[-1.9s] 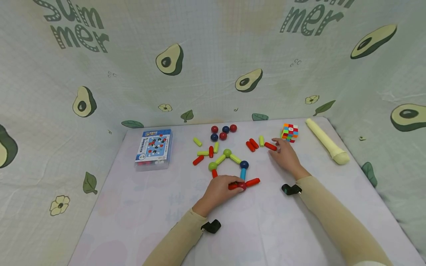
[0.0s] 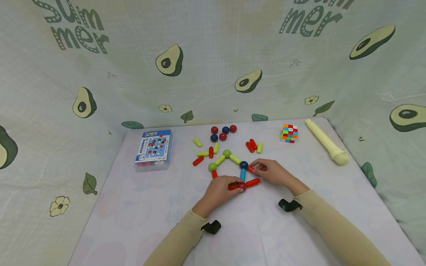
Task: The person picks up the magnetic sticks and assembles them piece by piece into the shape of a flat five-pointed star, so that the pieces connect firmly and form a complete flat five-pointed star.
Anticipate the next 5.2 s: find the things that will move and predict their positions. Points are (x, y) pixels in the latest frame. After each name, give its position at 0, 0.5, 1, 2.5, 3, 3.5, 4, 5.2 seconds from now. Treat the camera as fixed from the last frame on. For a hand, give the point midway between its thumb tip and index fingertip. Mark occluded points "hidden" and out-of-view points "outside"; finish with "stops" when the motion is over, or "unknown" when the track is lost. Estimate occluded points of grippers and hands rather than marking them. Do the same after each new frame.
red magnetic ball: (233, 129) (233, 129) (233, 129) (233, 129) (233, 129) (233, 129) (233, 132) (255, 156)
left hand: (246, 188) (243, 179) (246, 164) stops
right hand: (255, 171) (254, 171) (257, 171) (258, 169) (250, 138) (238, 128) (235, 132) (258, 158)

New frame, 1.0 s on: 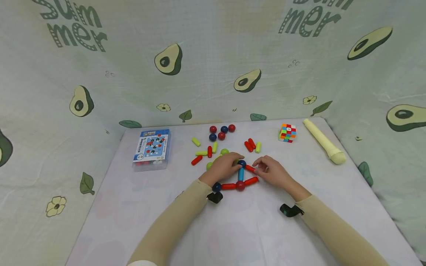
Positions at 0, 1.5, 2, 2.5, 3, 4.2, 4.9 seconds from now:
red magnetic ball: (232, 128) (232, 128) (232, 128) (232, 128) (232, 131) (254, 156) (262, 173)
right hand: (256, 171) (257, 168) (248, 137) (237, 127) (234, 132) (257, 157) (264, 175)

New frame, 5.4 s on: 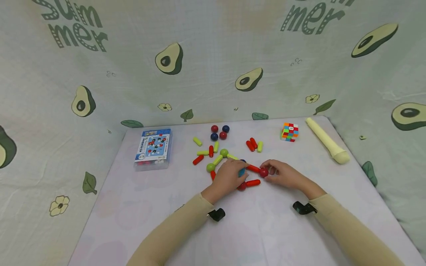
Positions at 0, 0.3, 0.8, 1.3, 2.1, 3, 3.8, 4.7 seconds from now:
red magnetic stick: (253, 183) (253, 183) (253, 183) (252, 182) (252, 181) (251, 183) (237, 196) (228, 199)
red magnetic stick: (253, 168) (253, 168) (253, 168) (253, 168) (253, 170) (254, 172) (247, 189) (238, 193)
red magnetic ball: (264, 172) (263, 172) (264, 172) (263, 174) (263, 176) (263, 178) (249, 201) (238, 206)
left hand: (251, 172) (255, 184) (254, 185) (253, 184) (253, 184) (247, 187) (235, 184) (245, 183)
right hand: (266, 175) (266, 175) (266, 175) (266, 177) (265, 179) (265, 180) (264, 172) (266, 151)

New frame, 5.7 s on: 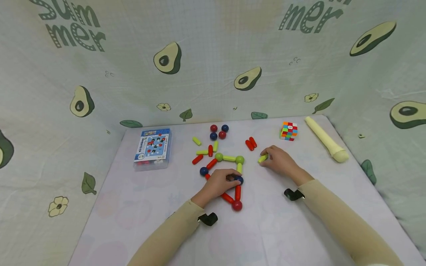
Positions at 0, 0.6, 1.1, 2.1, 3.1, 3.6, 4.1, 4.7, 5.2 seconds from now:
lime green magnetic stick: (263, 158) (257, 164) (250, 162) stops
red magnetic stick: (253, 142) (253, 142) (253, 142) (253, 142) (264, 147) (267, 162) (260, 177) (250, 178) (250, 177)
right hand: (264, 161) (260, 168) (253, 165) (258, 146) (265, 149) (269, 166) (262, 181) (253, 181) (255, 180)

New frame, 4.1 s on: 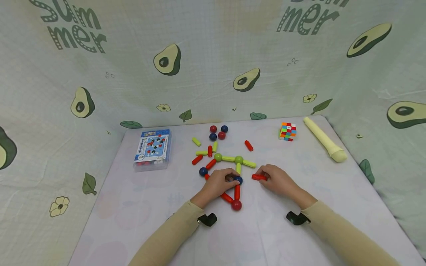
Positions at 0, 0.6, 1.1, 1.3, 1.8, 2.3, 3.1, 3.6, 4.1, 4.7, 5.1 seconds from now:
red magnetic stick: (259, 177) (249, 178) stops
red magnetic ball: (222, 135) (222, 135) (222, 135) (222, 135) (222, 135) (222, 135) (221, 134) (222, 137) (231, 144) (243, 152) (252, 157)
right hand: (261, 181) (252, 181) (254, 180) (254, 179) (253, 158) (241, 142) (224, 135) (222, 139) (232, 146) (245, 155) (254, 160)

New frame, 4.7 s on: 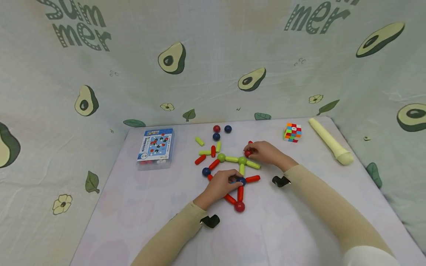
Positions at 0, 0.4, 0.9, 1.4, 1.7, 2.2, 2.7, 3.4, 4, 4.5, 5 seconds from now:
magnetic stick and ball pentagon frame: (226, 172) (226, 172) (227, 172) (227, 172) (226, 173) (227, 173) (227, 172) (228, 173) (230, 176) (231, 177) (235, 180)
red magnetic stick: (230, 199) (230, 199) (230, 199) (230, 199) (230, 199) (230, 199) (230, 199) (230, 199) (240, 201) (244, 202) (253, 200)
red magnetic stick: (240, 194) (240, 194) (240, 194) (240, 194) (240, 194) (240, 194) (240, 194) (240, 194) (249, 194) (253, 193) (259, 190)
red magnetic ball: (240, 207) (240, 207) (240, 207) (240, 207) (240, 207) (240, 207) (240, 207) (240, 207) (252, 207) (257, 206) (267, 202)
red magnetic stick: (253, 179) (253, 179) (253, 179) (253, 179) (253, 179) (253, 178) (253, 177) (253, 177) (256, 175) (256, 174) (257, 169)
red magnetic ball: (248, 153) (257, 158) (265, 168) (263, 170) (263, 171) (263, 172) (263, 172) (264, 172) (265, 168) (265, 164) (264, 162)
left hand: (245, 183) (245, 183) (245, 183) (245, 183) (245, 183) (245, 183) (245, 183) (246, 184) (247, 185) (227, 166) (225, 171)
right hand: (249, 155) (258, 161) (266, 171) (263, 173) (261, 173) (262, 175) (261, 174) (263, 176) (265, 171) (256, 178) (256, 181)

